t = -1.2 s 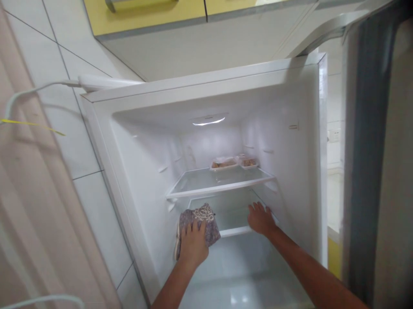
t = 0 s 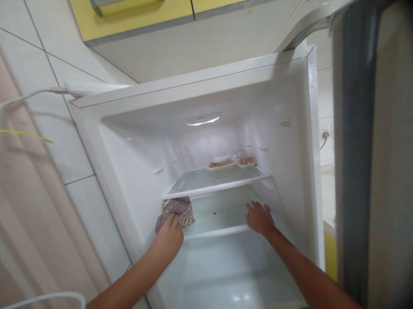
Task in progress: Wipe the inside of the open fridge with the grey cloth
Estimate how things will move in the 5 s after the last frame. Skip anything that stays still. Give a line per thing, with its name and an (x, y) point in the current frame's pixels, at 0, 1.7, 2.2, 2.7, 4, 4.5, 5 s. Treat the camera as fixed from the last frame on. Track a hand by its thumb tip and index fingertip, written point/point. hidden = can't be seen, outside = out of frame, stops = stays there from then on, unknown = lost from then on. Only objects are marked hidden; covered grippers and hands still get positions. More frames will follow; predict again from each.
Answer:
grey patterned cloth: (176, 213) hidden (168, 222) (181, 205) (181, 202) (166, 227) (170, 220)
right hand: (249, 214)/(247, 206) (250, 213)/(247, 206) (250, 213)/(247, 207) (256, 215)/(250, 214) stops

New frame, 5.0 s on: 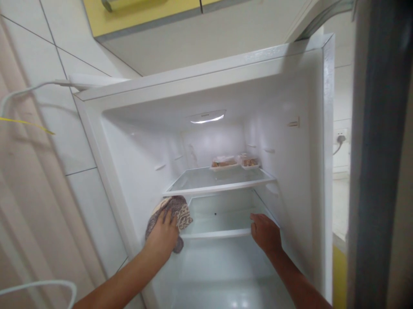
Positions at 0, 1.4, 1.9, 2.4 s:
grey patterned cloth: (169, 218) hidden (220, 179) (219, 178)

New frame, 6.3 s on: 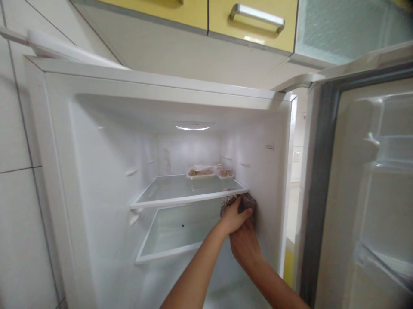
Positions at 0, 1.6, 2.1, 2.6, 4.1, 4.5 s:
grey patterned cloth: (240, 207) (229, 194) (244, 217) (243, 212) (235, 203) (257, 212)
left hand: (251, 210)/(243, 197) (163, 262)/(172, 249) (159, 268)/(171, 249) (159, 273)/(170, 252) (164, 263)/(171, 248) (160, 271)/(170, 248)
right hand: (232, 233)/(226, 218) (225, 194)/(220, 191) (238, 221)/(233, 217) (242, 219)/(235, 207) (231, 204)/(224, 199) (253, 218)/(247, 209)

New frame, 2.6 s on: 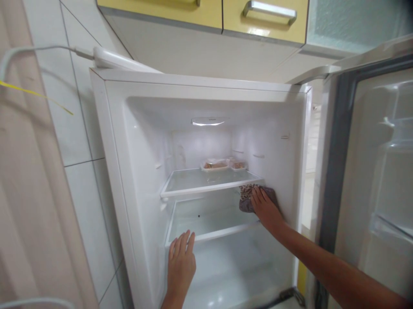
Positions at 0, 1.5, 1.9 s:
grey patterned cloth: (258, 199) (249, 192) (273, 198)
right hand: (257, 206)/(250, 195) (245, 194)/(238, 189) (269, 203)/(262, 196)

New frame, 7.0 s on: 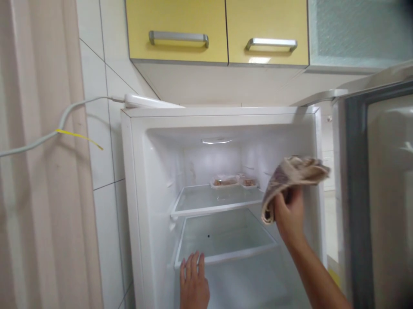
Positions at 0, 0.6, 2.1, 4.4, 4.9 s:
grey patterned cloth: (256, 215) (221, 200) (205, 196) hidden hidden
left hand: (199, 276)/(203, 256) (199, 284)/(203, 255) (212, 202)/(215, 199) unknown

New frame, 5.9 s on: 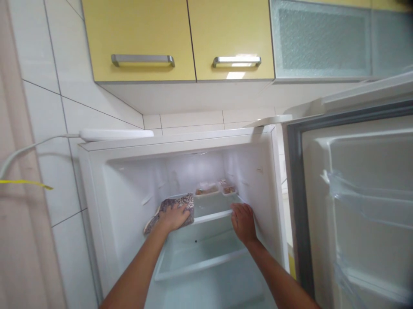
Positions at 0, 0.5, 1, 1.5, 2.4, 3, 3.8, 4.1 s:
grey patterned cloth: (171, 212) (173, 214) (190, 215) (214, 211) (173, 222) (178, 207) hidden hidden
left hand: (188, 210)/(187, 205) (189, 213)/(188, 207) (208, 215)/(207, 206) (232, 218)/(229, 202) (184, 220)/(184, 210) (184, 202)/(184, 202) unknown
right hand: (235, 212)/(230, 206) (235, 211)/(230, 206) (234, 212)/(230, 206) (237, 216)/(233, 205) stops

